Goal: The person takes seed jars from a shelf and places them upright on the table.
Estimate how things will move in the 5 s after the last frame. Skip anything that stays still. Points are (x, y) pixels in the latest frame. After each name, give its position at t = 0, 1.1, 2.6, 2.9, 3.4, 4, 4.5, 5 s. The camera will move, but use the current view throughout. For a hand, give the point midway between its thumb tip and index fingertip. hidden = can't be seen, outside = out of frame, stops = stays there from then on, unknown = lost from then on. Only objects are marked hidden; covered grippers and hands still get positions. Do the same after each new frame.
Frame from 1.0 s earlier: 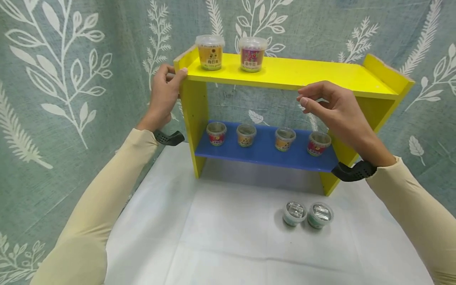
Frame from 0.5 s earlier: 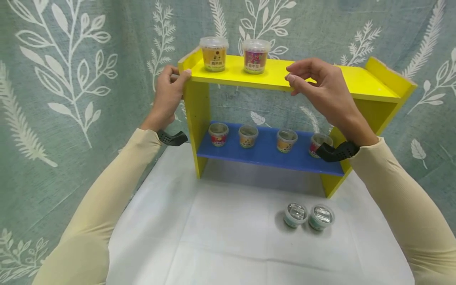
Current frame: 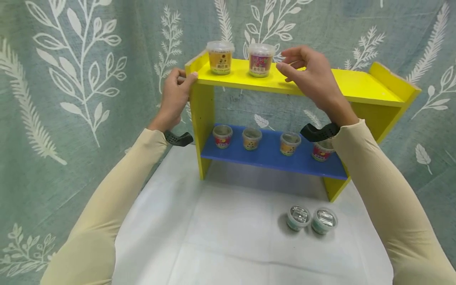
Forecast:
purple-label seed jar: (261, 60) (260, 60) (270, 65) (271, 69) (275, 77) (279, 97) (279, 114) (279, 134)
right hand: (270, 62) (248, 53) (264, 55) (265, 58) (269, 67) (273, 89) (274, 106) (272, 127)

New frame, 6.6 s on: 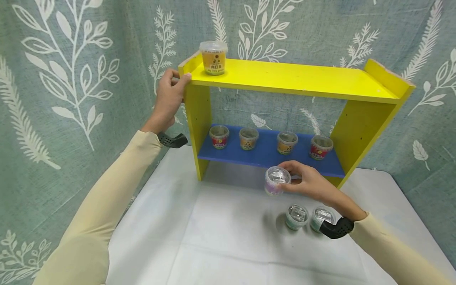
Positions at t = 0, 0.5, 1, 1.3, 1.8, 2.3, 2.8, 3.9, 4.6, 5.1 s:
purple-label seed jar: (276, 180) (275, 189) (275, 197) (274, 202) (274, 208) (274, 214) (274, 217) stops
right hand: (269, 178) (268, 187) (268, 195) (267, 199) (266, 204) (265, 209) (265, 213) (268, 179) (262, 135) (242, 106)

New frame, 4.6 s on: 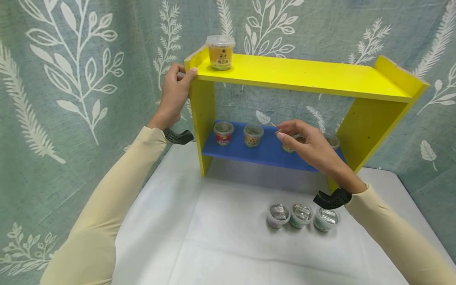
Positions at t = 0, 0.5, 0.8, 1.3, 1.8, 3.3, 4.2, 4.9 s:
orange-label seed jar: (220, 52) (220, 52) (220, 52) (220, 52) (219, 53) (224, 54) (232, 56) (234, 73)
right hand: (269, 133) (249, 103) (242, 84) (231, 54) (221, 44) (214, 47) (224, 47) (227, 63)

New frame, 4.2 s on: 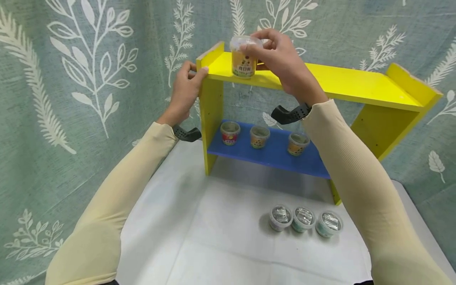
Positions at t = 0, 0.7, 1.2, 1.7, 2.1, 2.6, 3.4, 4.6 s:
orange-label seed jar: (245, 57) (247, 74) (251, 95) (256, 116) (256, 134) (257, 151) (255, 176) (258, 205)
right hand: (238, 47) (241, 63) (244, 86) (248, 108) (250, 128) (250, 147) (247, 172) (250, 201)

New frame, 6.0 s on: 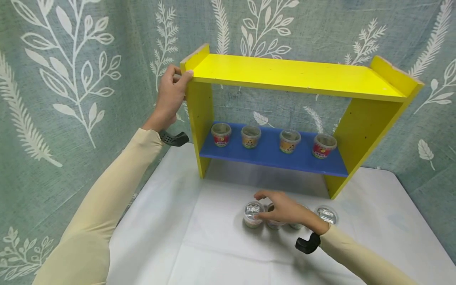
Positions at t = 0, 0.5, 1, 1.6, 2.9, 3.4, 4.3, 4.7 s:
red-label seed jar: (323, 146) (323, 146) (323, 146) (324, 146) (324, 148) (324, 152) (308, 160) (299, 162)
right hand: (246, 205) (271, 175) (305, 152) (314, 141) (315, 143) (317, 150) (301, 154) (291, 156)

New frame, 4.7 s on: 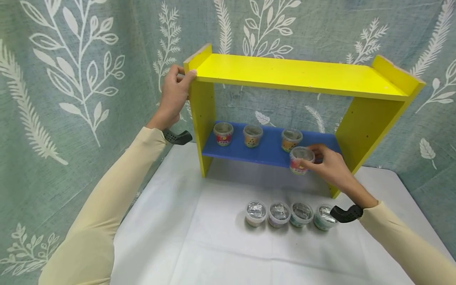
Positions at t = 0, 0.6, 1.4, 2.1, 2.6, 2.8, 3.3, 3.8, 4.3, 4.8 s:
red-label seed jar: (301, 161) (287, 164) (270, 167) (251, 175) (240, 182) (238, 186) (233, 194) (229, 202) (229, 207) (230, 209)
right hand: (293, 155) (279, 159) (261, 163) (243, 171) (233, 179) (229, 183) (223, 192) (221, 197) (220, 203) (220, 205)

